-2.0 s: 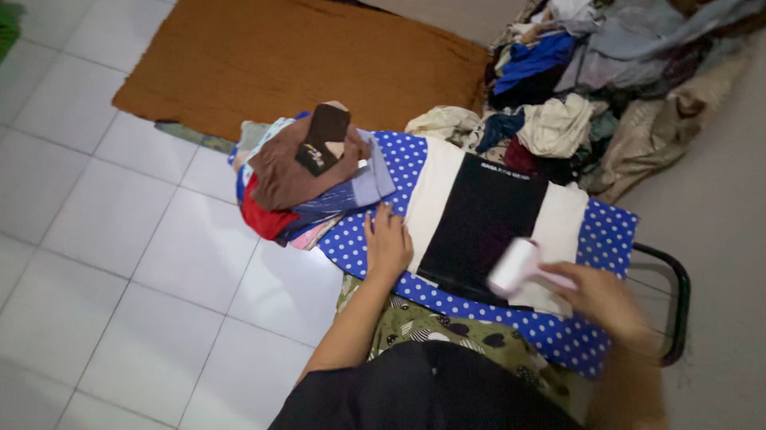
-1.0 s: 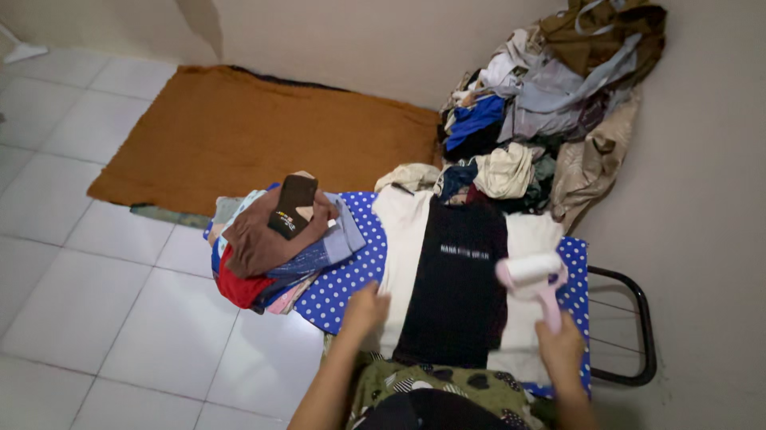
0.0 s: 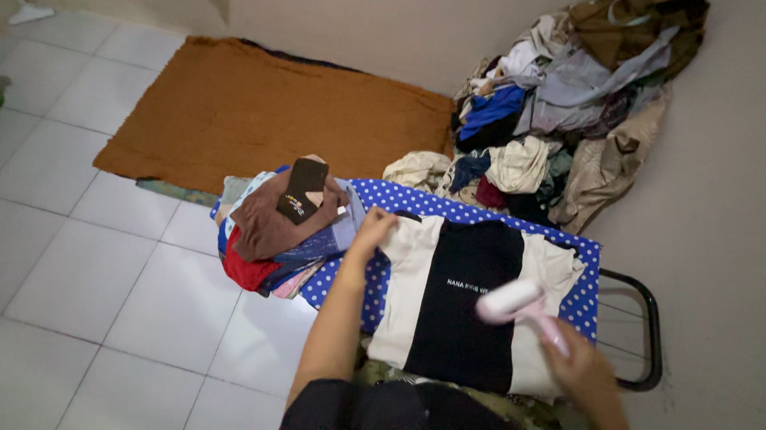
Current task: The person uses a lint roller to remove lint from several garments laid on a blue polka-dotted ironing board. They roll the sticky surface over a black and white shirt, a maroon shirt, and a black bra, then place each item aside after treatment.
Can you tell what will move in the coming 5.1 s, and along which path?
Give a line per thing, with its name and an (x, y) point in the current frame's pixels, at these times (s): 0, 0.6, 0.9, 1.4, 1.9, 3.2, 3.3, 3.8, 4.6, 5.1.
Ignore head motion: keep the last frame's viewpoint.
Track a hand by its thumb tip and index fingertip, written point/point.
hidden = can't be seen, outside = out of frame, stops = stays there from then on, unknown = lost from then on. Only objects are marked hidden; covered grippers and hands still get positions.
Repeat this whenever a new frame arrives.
pink lint roller: (518, 306) (584, 229) (635, 233) (576, 217) (631, 206) (564, 205) (588, 207) (620, 224) (490, 202) (540, 236)
left hand: (397, 219)/(392, 220) (396, 229)/(393, 232) (390, 222)/(379, 203) (443, 269)/(433, 242) (443, 270)/(433, 244) (443, 267)/(434, 243) (443, 268)/(434, 243) (441, 267)/(432, 242) (438, 265)/(432, 244) (452, 246)/(449, 231)
right hand: (544, 344)/(550, 329) (559, 256)/(575, 257) (597, 258)/(611, 262) (539, 238)/(569, 235) (582, 229)/(616, 225) (548, 241)/(562, 233) (561, 240)/(576, 233) (601, 260)/(619, 255) (492, 224)/(506, 207) (524, 269)/(545, 258)

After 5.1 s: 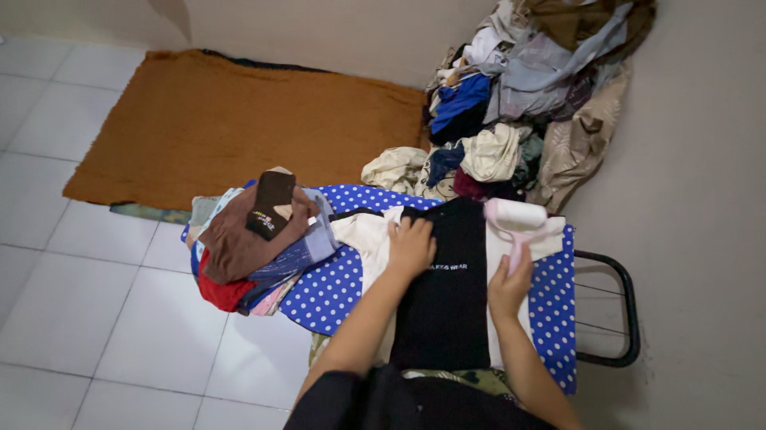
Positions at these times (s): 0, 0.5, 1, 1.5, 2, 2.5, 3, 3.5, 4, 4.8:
pink lint roller: (517, 223) (512, 227) (509, 226) (573, 264) (450, 255) (447, 225) (420, 244) (484, 245) (489, 232) (587, 197)
black and white shirt: (443, 283) (444, 278) (443, 279) (485, 294) (475, 297) (475, 297) (476, 288) (455, 296) (454, 295) (451, 284)
left hand: (433, 241)/(429, 227) (406, 209)/(407, 192) (395, 252)/(383, 231) (441, 283)/(429, 251) (427, 292)/(386, 255) (398, 260)/(370, 241) (375, 237)/(371, 229) (370, 256)/(350, 236) (449, 286)/(420, 247) (390, 220)/(379, 209)
right hand: (505, 258)/(524, 244) (502, 261)/(521, 246) (498, 258)/(517, 244) (559, 293)/(579, 280) (460, 281)/(460, 260) (458, 251)/(466, 230) (438, 268)/(432, 245) (503, 277)/(509, 251) (491, 255)/(504, 237) (555, 229)/(574, 226)

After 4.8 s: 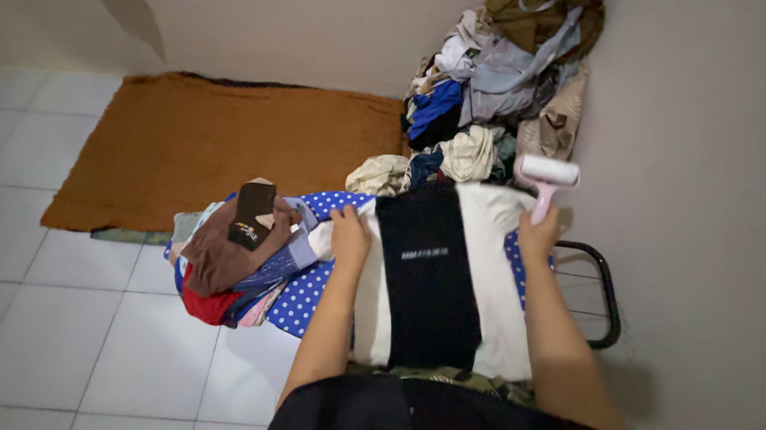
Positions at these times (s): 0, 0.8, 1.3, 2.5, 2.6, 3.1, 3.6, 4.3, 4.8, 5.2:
pink lint roller: (547, 179) (504, 300) (472, 210) (484, 244) (488, 241) (515, 241) (508, 214) (626, 145) (496, 255) (409, 224)
black and white shirt: (429, 275) (428, 267) (428, 267) (414, 260) (414, 260) (432, 228) (463, 250) (446, 162) (419, 248) (419, 254)
left hand: (363, 218)/(352, 209) (411, 252)/(399, 227) (397, 262)/(381, 237) (480, 332)/(461, 265) (479, 331)/(460, 260) (446, 226)/(450, 190) (427, 240)/(417, 214) (384, 201)/(366, 185) (354, 279)/(339, 272) (356, 259)/(347, 264)
right hand: (521, 212)/(538, 207) (518, 328)/(520, 304) (476, 230)/(482, 213) (476, 284)/(483, 261) (480, 286)/(488, 260) (490, 289)/(515, 251) (510, 262)/(487, 246) (568, 211)/(599, 188) (501, 300)/(507, 282) (420, 248)/(423, 225)

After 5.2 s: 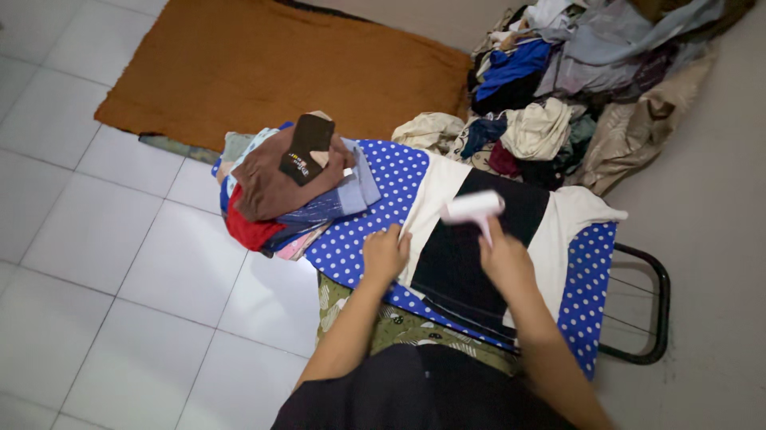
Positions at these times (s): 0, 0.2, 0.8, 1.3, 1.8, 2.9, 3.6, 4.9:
pink lint roller: (475, 211) (461, 173) (547, 293) (427, 234) (537, 281) (591, 249) (577, 301) (522, 276)
black and white shirt: (482, 248) (482, 248) (482, 248) (482, 248) (482, 248) (487, 251) (501, 278) (490, 268)
left hand: (410, 235)/(399, 237) (406, 232)/(397, 231) (403, 230)/(400, 232) (396, 231)/(391, 231) (393, 230)/(390, 232) (411, 244)/(395, 236) (416, 295)/(404, 285) (423, 237)/(413, 209)
right hand: (481, 239)/(489, 216) (466, 198)/(475, 175) (584, 318)/(571, 288) (459, 254)/(444, 228) (575, 301)/(561, 277) (589, 290)/(597, 290) (587, 340)/(607, 331) (542, 298)/(539, 283)

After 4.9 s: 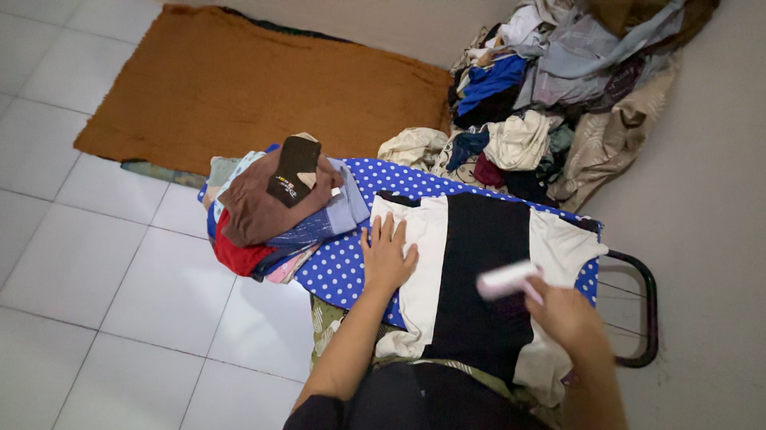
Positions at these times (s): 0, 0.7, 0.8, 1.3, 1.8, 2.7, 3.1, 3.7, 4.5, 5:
pink lint roller: (512, 282) (507, 286) (521, 318) (446, 203) (515, 312) (475, 262) (485, 277) (451, 240) (411, 211) (558, 303)
left hand: (413, 249)/(402, 222) (414, 246)/(403, 220) (413, 248)/(403, 220) (410, 246)/(398, 220) (405, 238)/(384, 216) (392, 237)/(383, 215) (390, 234)/(382, 213) (393, 237)/(380, 212) (373, 224)/(371, 212) (435, 251)/(394, 218)
right hand: (533, 304)/(528, 288) (524, 310)/(521, 285) (537, 335)/(532, 311) (456, 221)/(455, 199) (533, 337)/(528, 308) (494, 291)/(491, 263) (507, 301)/(498, 276) (469, 264)/(465, 240) (429, 237)/(425, 212) (587, 331)/(586, 301)

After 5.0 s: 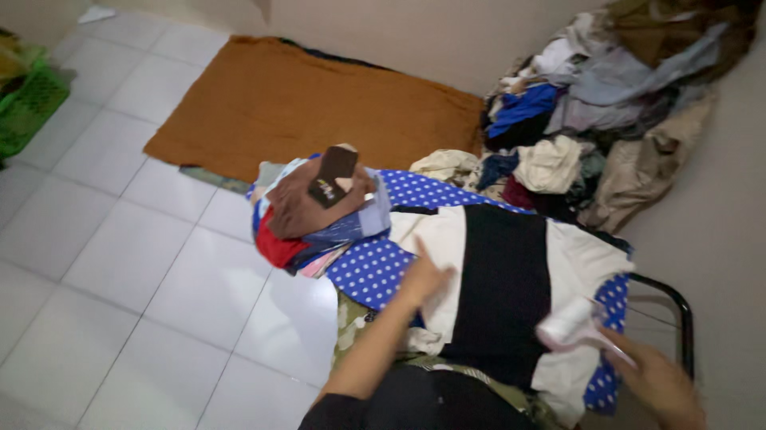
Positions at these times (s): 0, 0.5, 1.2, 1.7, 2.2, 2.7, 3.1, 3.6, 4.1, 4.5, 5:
pink lint roller: (574, 327) (609, 265) (528, 268) (532, 276) (549, 268) (614, 177) (595, 152) (549, 134) (635, 174) (570, 245) (573, 250)
black and white shirt: (503, 293) (454, 229) (296, 211) (395, 165) stops
maroon sock: (518, 192) (518, 192) (518, 192) (518, 192) (518, 192) (518, 192) (518, 192) (438, 158) (438, 244) (443, 254) (450, 239)
left hand: (450, 272)/(411, 239) (444, 176)/(440, 139) (300, 264)/(265, 261) (449, 276)/(438, 250) (486, 255)/(477, 224) (496, 224)/(475, 219) (458, 197)/(457, 173) (448, 161)/(449, 150) (396, 248)/(397, 251) (428, 244)/(424, 237) (430, 245)/(420, 244)
right hand: (606, 358)/(603, 326) (621, 313)/(632, 288) (545, 304)/(551, 279) (536, 311)/(550, 291) (556, 307)/(565, 295) (600, 215)/(613, 209) (578, 203)/(590, 192) (539, 189)/(552, 174) (610, 216)/(638, 212) (559, 283)/(581, 276) (545, 286)/(564, 282)

